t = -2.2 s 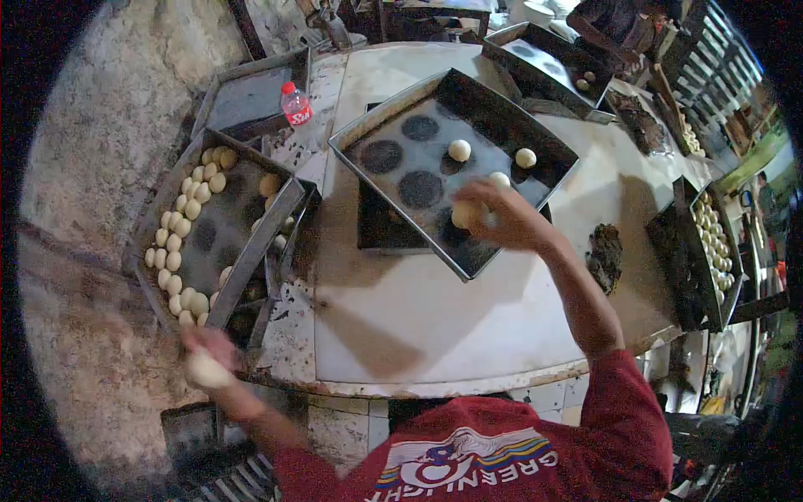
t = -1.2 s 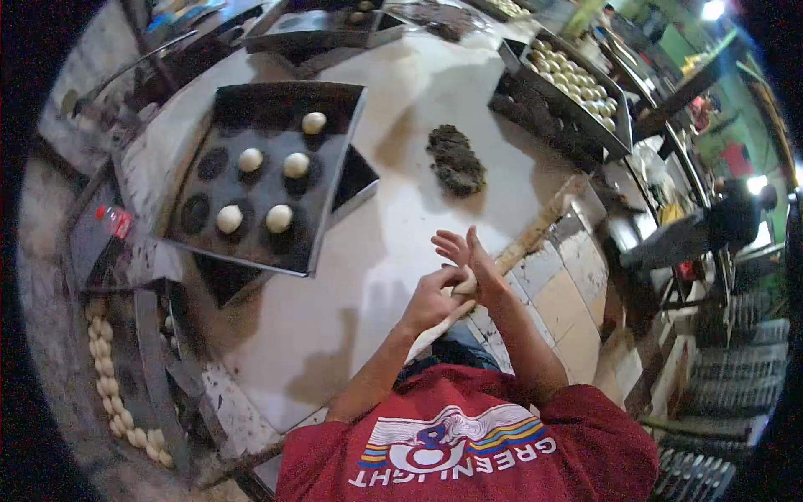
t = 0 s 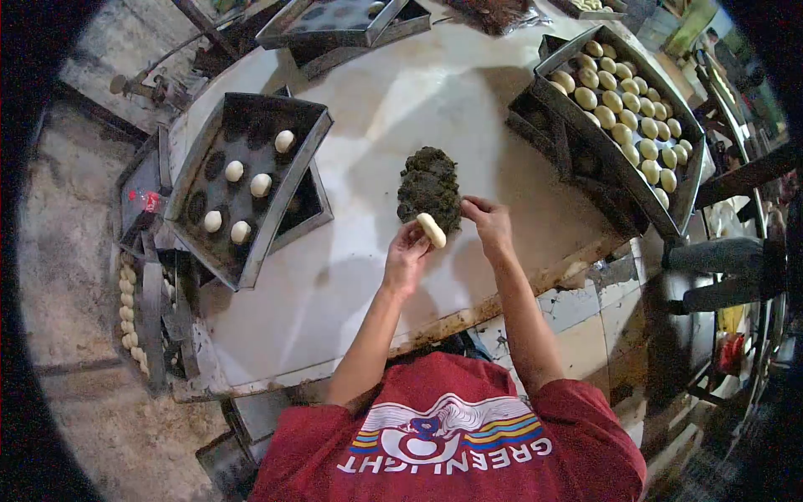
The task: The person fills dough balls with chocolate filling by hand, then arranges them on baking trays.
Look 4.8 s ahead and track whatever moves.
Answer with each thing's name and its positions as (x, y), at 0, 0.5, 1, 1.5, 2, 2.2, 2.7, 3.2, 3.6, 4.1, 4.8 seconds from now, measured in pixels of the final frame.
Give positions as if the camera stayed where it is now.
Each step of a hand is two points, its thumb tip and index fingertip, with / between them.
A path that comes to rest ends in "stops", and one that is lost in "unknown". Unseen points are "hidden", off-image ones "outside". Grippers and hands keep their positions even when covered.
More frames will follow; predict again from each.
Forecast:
pale dough ball: (432, 230) (368, 270) (362, 313) (414, 388) (346, 396) (288, 380) hidden hidden hidden (256, 135) (257, 127)
pale dough ball: hidden hidden hidden hidden hidden hidden hidden (138, 366) (177, 374) (258, 353) (378, 303)
left hand: (426, 235)/(423, 221) (358, 278)/(374, 256) (356, 314)/(368, 300) (413, 392)/(417, 373) (339, 400)/(333, 385) (292, 399)/(273, 370) (133, 369)/(133, 367) (137, 370)/(134, 365) (158, 380)/(157, 361) (240, 362)/(257, 345) (382, 312)/(388, 298)
right hand: (462, 204)/(461, 201) (375, 270)/(381, 257) (371, 330)/(371, 314) (427, 400)/(430, 387) (345, 394)/(347, 386) (297, 377)/(301, 358) (287, 321)/(289, 308) (295, 310)/(293, 303) (297, 346)/(287, 332) (251, 137)/(249, 124) (375, 265)/(372, 257)

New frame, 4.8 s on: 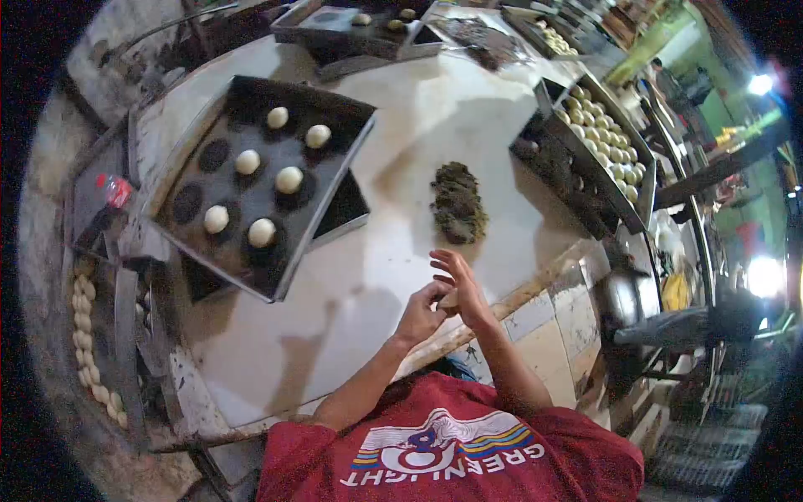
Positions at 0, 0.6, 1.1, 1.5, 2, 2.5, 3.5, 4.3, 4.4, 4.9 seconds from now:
pale dough ball: (448, 299) (437, 283) (445, 239) (464, 261) (530, 369) (568, 460) (423, 345) hidden hidden hidden
left hand: (449, 308)/(453, 293) (444, 282)/(434, 271) (445, 250)/(445, 235) (462, 267)/(464, 251) (537, 388)/(540, 375) (572, 461)/(578, 458) (424, 356)/(434, 341) (216, 428)/(205, 426) (139, 444)/(136, 442) (116, 396)/(111, 388)
right hand: (454, 259)/(435, 256) (454, 172)/(449, 170) (495, 173)/(486, 170) (486, 275)/(483, 262) (538, 381)/(542, 373) (576, 467)/(580, 466) (437, 353)/(444, 342) (342, 279)/(342, 265) (331, 295)/(331, 290) (332, 309)/(330, 292)

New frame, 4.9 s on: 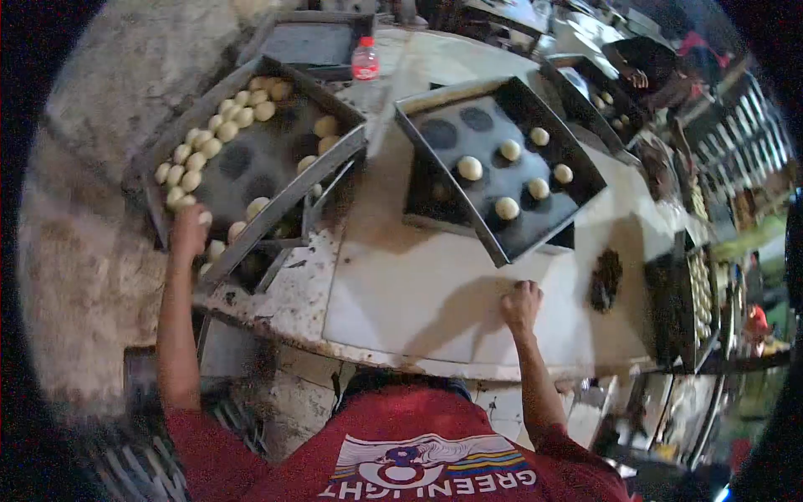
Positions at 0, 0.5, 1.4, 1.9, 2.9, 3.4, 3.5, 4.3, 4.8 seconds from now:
pale dough ball: hidden (516, 212) (442, 128) stops
pale dough ball: (202, 218) (223, 294) (560, 353) (609, 347) (626, 305) (582, 327) (578, 334) (589, 413) (552, 425)
left hand: (200, 219)/(202, 208) (200, 295)/(198, 278) (557, 353)/(560, 345) (604, 338)/(606, 343) (623, 308)/(616, 295) (576, 330)/(579, 316) (572, 338)/(576, 323) (583, 416)/(588, 402) (537, 421)/(549, 413)
right hand: (509, 298)/(518, 285) (517, 227)/(506, 198) (590, 329)/(567, 318) (633, 283)/(633, 277) (641, 294)/(637, 290) (594, 330)/(595, 324) (589, 335)/(594, 327) (593, 411)/(594, 409) (550, 427)/(561, 419)

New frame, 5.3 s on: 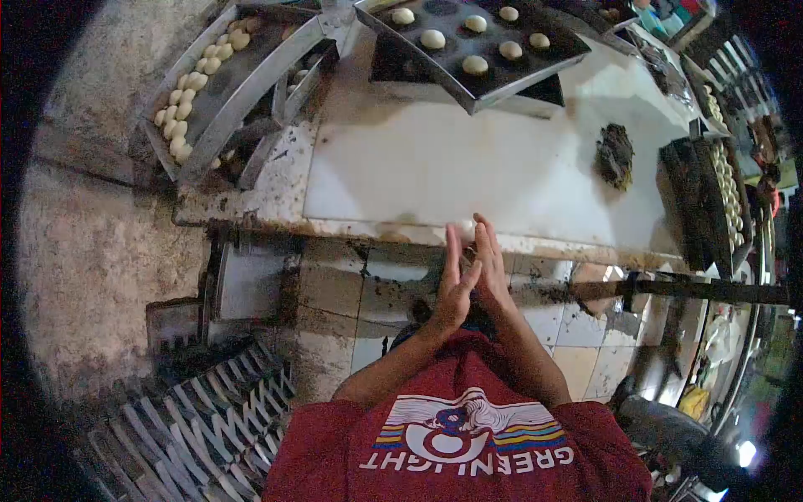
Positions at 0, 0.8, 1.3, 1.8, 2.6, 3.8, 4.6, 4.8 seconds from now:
pale dough ball: (467, 231) hidden hidden outside (436, 1) stops
pale dough ball: hidden (157, 111) (135, 118) (168, 248) (567, 211) (596, 157) (617, 184) (619, 206)
left hand: (478, 263)/(447, 228) (179, 108)/(177, 103) (129, 134)/(125, 127) (160, 251)/(162, 238) (559, 219)/(564, 211) (594, 166)/(591, 150) (614, 181)/(617, 173) (622, 207)/(619, 195)
right hand: (478, 236)/(479, 216) (475, 159)/(479, 156) (445, 183)/(446, 169) outside (598, 188)/(574, 183) (633, 133)/(629, 129) (626, 184)/(632, 172) (624, 220)/(626, 212)

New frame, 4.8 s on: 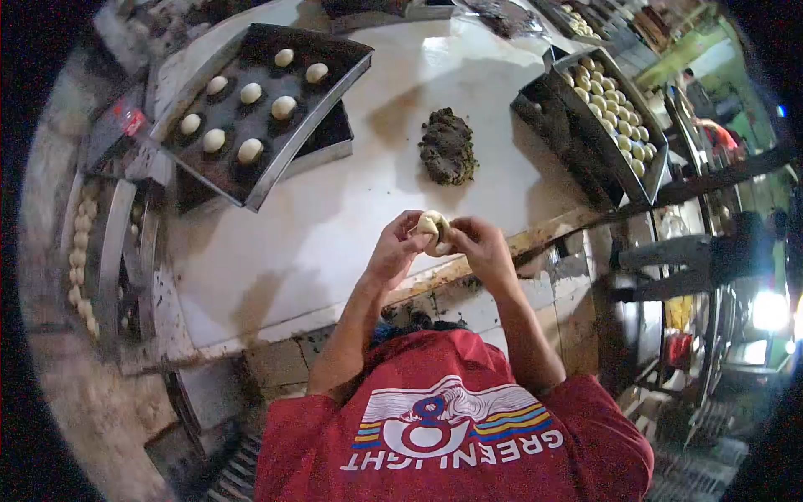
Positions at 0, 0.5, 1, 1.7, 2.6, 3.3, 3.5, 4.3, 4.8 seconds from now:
pale dough ball: (433, 232) (486, 320) (371, 414) hidden hidden (251, 42) (252, 43) (258, 49) (258, 49)
pale dough ball: hidden hidden hidden hidden (72, 276) (151, 339) (181, 331) (187, 295) (306, 238)
left hand: (430, 237)/(432, 217) (482, 332)/(483, 309) (359, 411)/(365, 400) (228, 385)/(202, 351) (83, 273)/(77, 260) (141, 342)/(145, 335) (169, 330)/(177, 324) (174, 298)/(190, 287) (265, 230)/(305, 228)
right hand: (444, 246)/(449, 231) (487, 314)/(488, 304) (379, 410)/(380, 401) (268, 304)/(275, 275) (285, 244)/(287, 232) (252, 49)/(252, 38) (230, 63)/(237, 49) (197, 92)/(194, 75) (478, 132)/(475, 122)

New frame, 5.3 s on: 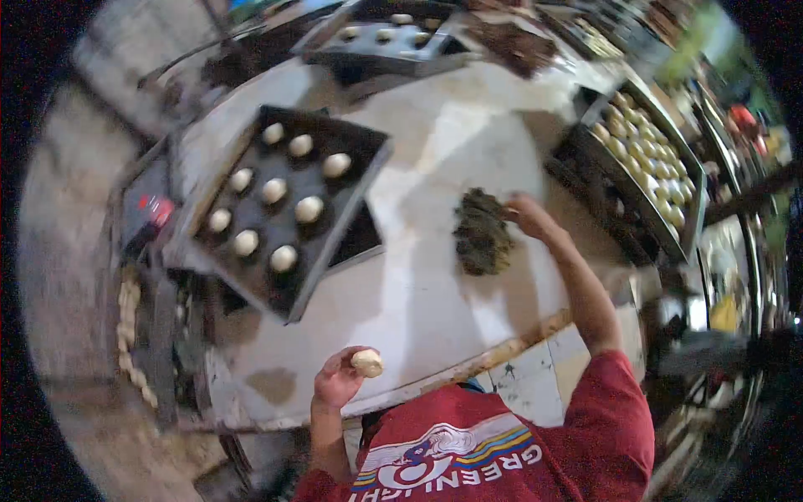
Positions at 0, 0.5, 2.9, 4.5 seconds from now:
pale dough ball: (366, 363) (300, 374) hidden outside
left hand: (329, 362)/(361, 347) (283, 377)/(308, 365) outside outside
right hand: (502, 211)/(503, 211) (294, 190)/(295, 189) unknown

